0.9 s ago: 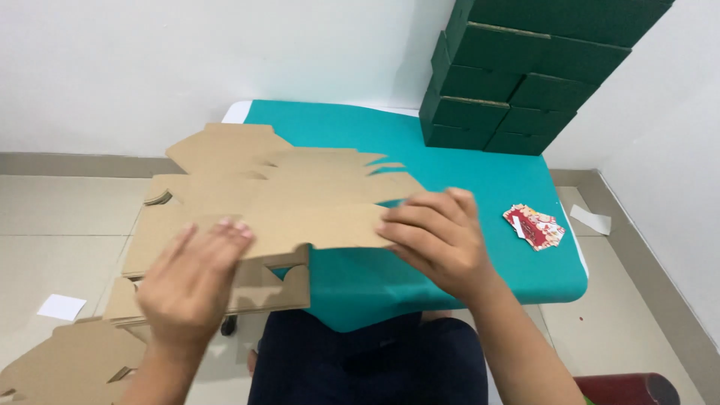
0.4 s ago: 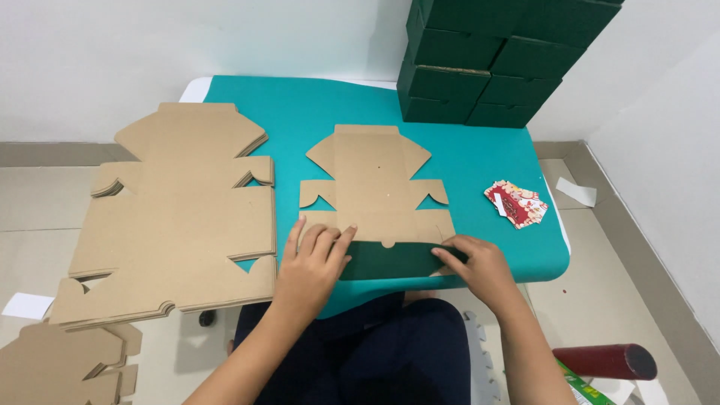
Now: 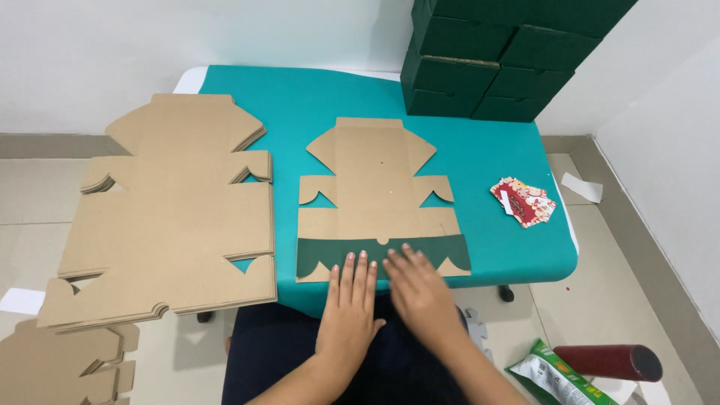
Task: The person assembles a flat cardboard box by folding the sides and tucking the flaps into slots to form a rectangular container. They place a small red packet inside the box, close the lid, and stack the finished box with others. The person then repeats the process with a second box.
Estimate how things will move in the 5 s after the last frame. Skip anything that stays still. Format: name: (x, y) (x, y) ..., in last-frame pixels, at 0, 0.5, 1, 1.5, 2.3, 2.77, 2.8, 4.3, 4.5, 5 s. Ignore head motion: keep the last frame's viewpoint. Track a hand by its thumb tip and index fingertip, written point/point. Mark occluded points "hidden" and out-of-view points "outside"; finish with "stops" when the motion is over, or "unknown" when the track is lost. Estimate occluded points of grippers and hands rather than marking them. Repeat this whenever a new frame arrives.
brown and green cardboard box blank: (377, 202) (376, 201) (379, 199) (385, 193) (378, 191) (380, 191) (379, 190) (401, 205) (391, 194) (377, 187)
left hand: (382, 323)/(375, 262) (346, 320)/(336, 262) (355, 314)/(339, 255) (401, 297)/(392, 240) (411, 298)/(387, 232) (366, 258)/(335, 218) (363, 253)/(327, 215) (339, 216)/(343, 184) (330, 193)/(328, 166) (399, 291)/(372, 233)
right hand: (392, 281)/(384, 264) (431, 279)/(424, 265) (422, 276)/(407, 255) (428, 176)/(421, 184) (401, 241)/(389, 233) (413, 237)/(426, 208) (405, 239)/(428, 199) (409, 242)/(431, 216) (391, 238)/(392, 214) (386, 226)/(386, 204)

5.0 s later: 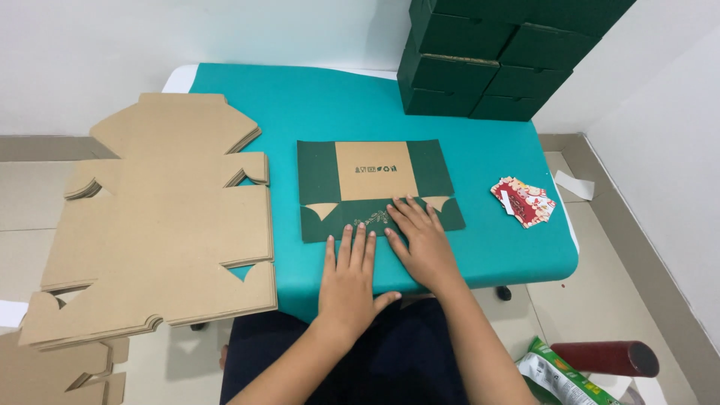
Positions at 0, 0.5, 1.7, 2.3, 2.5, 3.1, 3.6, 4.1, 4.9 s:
brown and green cardboard box blank: (377, 189) (378, 190) (377, 187) (382, 180) (413, 150) (390, 206) (371, 206) stops
left hand: (401, 296)/(372, 237) (395, 299)/(372, 237) (380, 298)/(347, 243) (381, 298)/(349, 245) (362, 264)/(340, 225) (294, 258)/(301, 231) (270, 247)/(257, 244) (282, 263)/(275, 235) (301, 267)/(287, 239)
right hand: (386, 229)/(385, 207) (383, 244)/(376, 239) (440, 209)/(435, 212) (435, 177)/(439, 186) (484, 167)/(476, 157) (352, 284)/(348, 257) (326, 273)/(324, 255) (288, 270)/(285, 239) (303, 255)/(302, 241)

